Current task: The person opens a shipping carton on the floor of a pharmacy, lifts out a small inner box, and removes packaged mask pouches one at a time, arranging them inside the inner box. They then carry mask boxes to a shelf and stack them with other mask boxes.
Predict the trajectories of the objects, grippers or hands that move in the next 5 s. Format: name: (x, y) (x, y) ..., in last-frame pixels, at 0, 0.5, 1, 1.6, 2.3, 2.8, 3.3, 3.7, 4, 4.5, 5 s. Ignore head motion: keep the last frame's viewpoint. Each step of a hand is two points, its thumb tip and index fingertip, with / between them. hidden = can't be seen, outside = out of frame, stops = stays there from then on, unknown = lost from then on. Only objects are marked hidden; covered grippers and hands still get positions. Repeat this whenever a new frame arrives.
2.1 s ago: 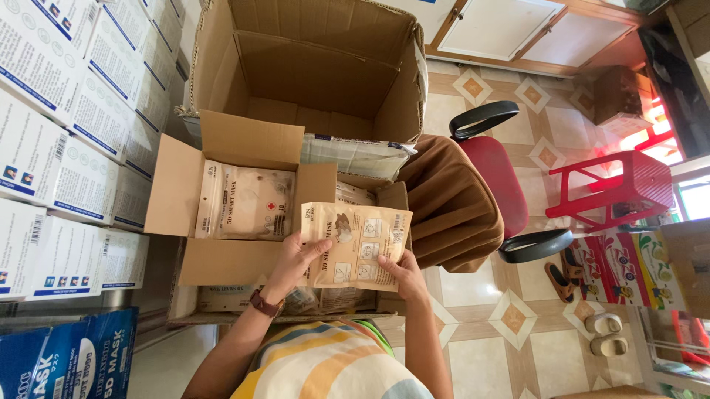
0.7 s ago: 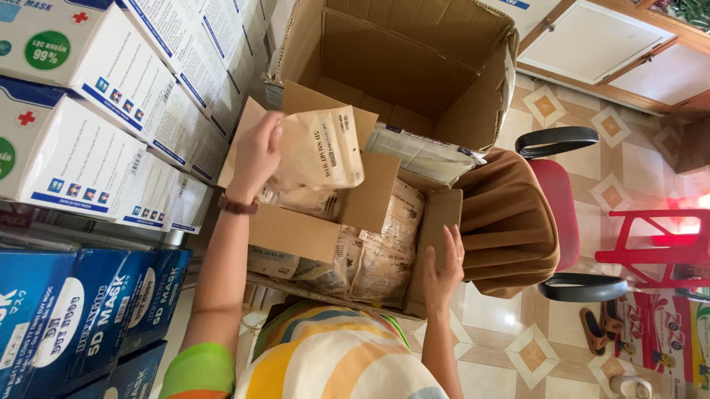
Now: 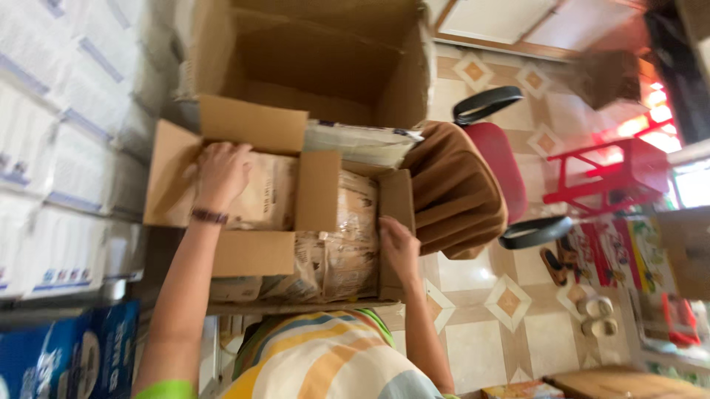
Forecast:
beige mask pouch: (351, 264) (351, 264) (351, 264) (351, 264) (361, 217) (352, 225) (353, 250) (346, 253) (348, 252) (353, 248) (360, 246)
left hand: (252, 163)/(249, 143) (309, 221)/(306, 196) (324, 233)/(315, 199) (326, 242)/(321, 211) (341, 243)/(341, 219) (334, 231)/(342, 222) (336, 234)/(344, 231) (330, 238)/(340, 234) (333, 238)/(342, 234) (336, 235)/(344, 232) (341, 241)/(347, 228)
right hand: (383, 229)/(383, 217) (349, 223)/(352, 202) (321, 236)/(327, 191) (312, 240)/(320, 193) (383, 234)/(386, 214) (365, 251)/(377, 226) (384, 228)/(383, 221) (383, 233)/(379, 225) (384, 233)/(380, 227) (387, 229)/(383, 224) (394, 227)/(392, 222)

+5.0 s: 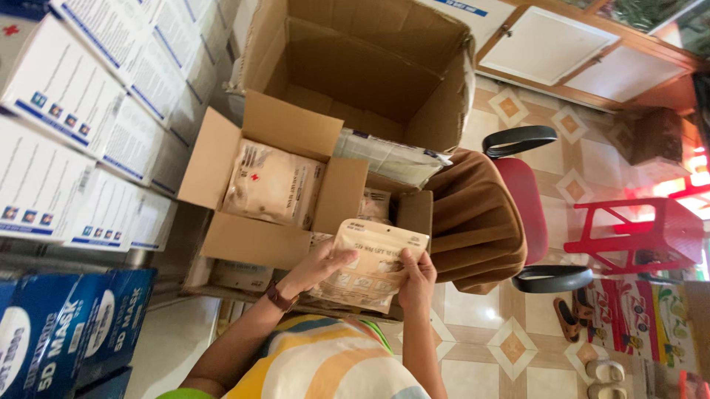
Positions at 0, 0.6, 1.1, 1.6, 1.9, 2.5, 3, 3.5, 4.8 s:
beige mask pouch: (372, 264) (368, 242) (276, 183) (287, 155) (294, 194) (335, 211) (284, 183) (276, 186) (270, 182)
left hand: (355, 256)/(362, 244) (336, 239)/(343, 230) (274, 203)/(273, 190) (263, 190)/(259, 178) (284, 209)/(238, 186) (289, 208)/(252, 170) (244, 185)/(241, 158) (254, 194)/(251, 172) (329, 240)/(334, 227)
right hand: (408, 251)/(408, 246) (412, 245)/(407, 242) (413, 244)/(407, 240) (416, 239)/(410, 235) (371, 249)/(389, 220) (359, 234)/(357, 222) (402, 233)/(403, 219) (368, 251)/(371, 236) (352, 274)/(357, 233)

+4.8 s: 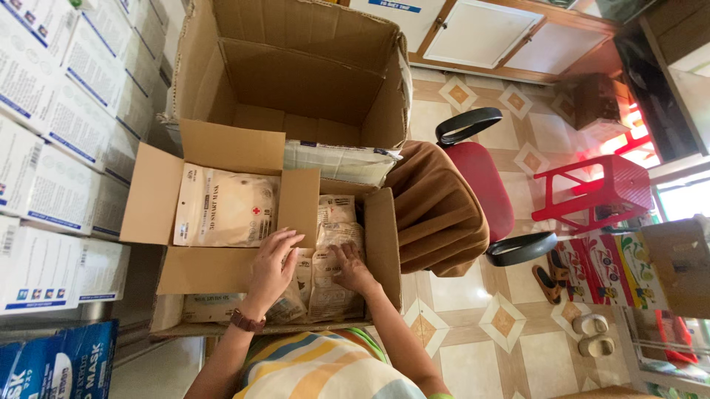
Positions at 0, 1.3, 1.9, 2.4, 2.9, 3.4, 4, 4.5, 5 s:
beige mask pouch: (335, 277) (361, 249) (326, 233) (310, 226) (226, 195) (228, 200) stops
left hand: (296, 250)/(299, 237) (314, 259)/(318, 246) (310, 259)/(316, 244) (283, 237)/(289, 223) (194, 219)/(177, 202) (243, 224)/(231, 200) (277, 232)/(272, 206) (310, 241)/(306, 213) (313, 247)/(314, 221)
right hand: (329, 280)/(326, 239) (375, 248)/(383, 245) (340, 278)/(339, 268) (352, 245)/(364, 216) (319, 221)/(318, 197) (352, 239)/(350, 227) (343, 255)/(347, 233) (317, 294)/(319, 238) (318, 294)/(318, 237)

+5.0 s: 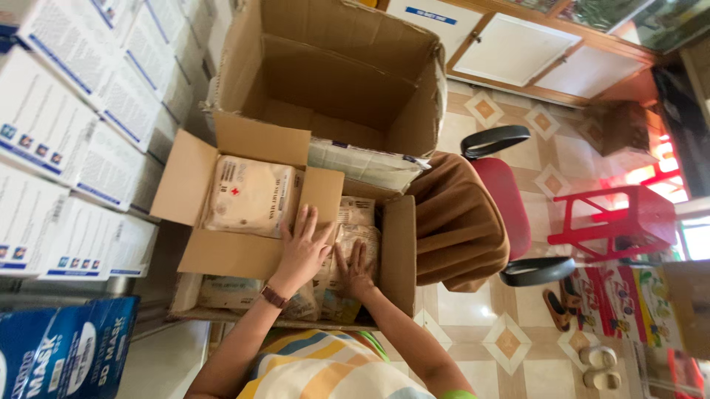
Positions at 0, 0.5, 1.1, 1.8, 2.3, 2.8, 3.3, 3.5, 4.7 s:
beige mask pouch: (356, 253) (358, 243) (374, 222) (390, 244) (322, 221) (319, 235) (312, 241) (326, 236) (251, 184)
left hand: (330, 247)/(334, 222) (327, 247)/(331, 225) (327, 247)/(329, 229) (347, 244)/(339, 222) (284, 226)/(284, 220) (263, 211)/(274, 220) (257, 213)/(267, 215) (283, 224)/(282, 213) (295, 181)/(293, 186)
right hand: (330, 294)/(335, 238) (337, 273)/(348, 227) (373, 236)/(375, 220) (431, 251)/(425, 249) (362, 245)/(355, 244) (364, 248)/(357, 251) (351, 253)/(348, 252) (360, 246)/(360, 250) (356, 262)/(350, 258)

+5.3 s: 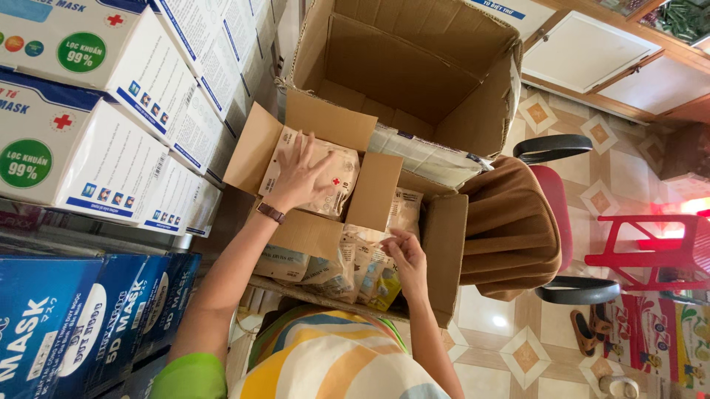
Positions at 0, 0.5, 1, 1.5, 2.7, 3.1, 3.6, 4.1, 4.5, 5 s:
small white "Thank you!" mask box: (312, 176) (313, 179) (322, 184) (330, 185) (324, 183) (324, 187) (325, 189) (344, 194) stops
beige mask pouch: (312, 174) (320, 179) (320, 179) (320, 179) (430, 242) (414, 244) stops
left hand: (339, 193)/(340, 148) (340, 202)/(337, 154) (256, 177)/(243, 154) (355, 224)/(353, 190) (407, 251)/(405, 245) (266, 194)/(262, 189) (281, 203)/(272, 181) (293, 217)/(284, 191) (298, 220)/(291, 192) (309, 225)/(317, 213)
right hand: (393, 243)/(392, 233) (376, 223)/(383, 211) (401, 221)/(393, 227) (402, 227)/(391, 226) (379, 236)/(368, 228) (369, 238)/(366, 227) (381, 231)/(376, 229) (409, 236)/(404, 232) (400, 232)/(398, 225) (387, 230)/(396, 210)

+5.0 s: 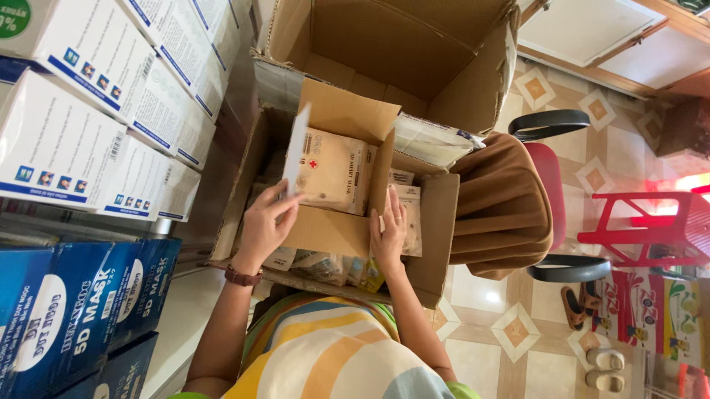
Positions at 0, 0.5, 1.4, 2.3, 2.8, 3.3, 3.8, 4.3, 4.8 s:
small white "Thank you!" mask box: (333, 173) (327, 171) (330, 170) (332, 175) (331, 184) (319, 190) (392, 266) outside outside
left hand: (293, 206)/(301, 194) (316, 237)/(317, 210) (304, 165)/(294, 105) (307, 150)/(298, 128) (300, 161)/(295, 145) (283, 173)/(289, 143) (360, 262)/(370, 230) outside outside
right hand: (375, 211)/(384, 190) (349, 218)/(352, 194) (368, 206)/(362, 203) (363, 210)/(380, 189) (364, 220)/(372, 208) (349, 246)/(365, 227) (403, 358)/(435, 346) outside outside

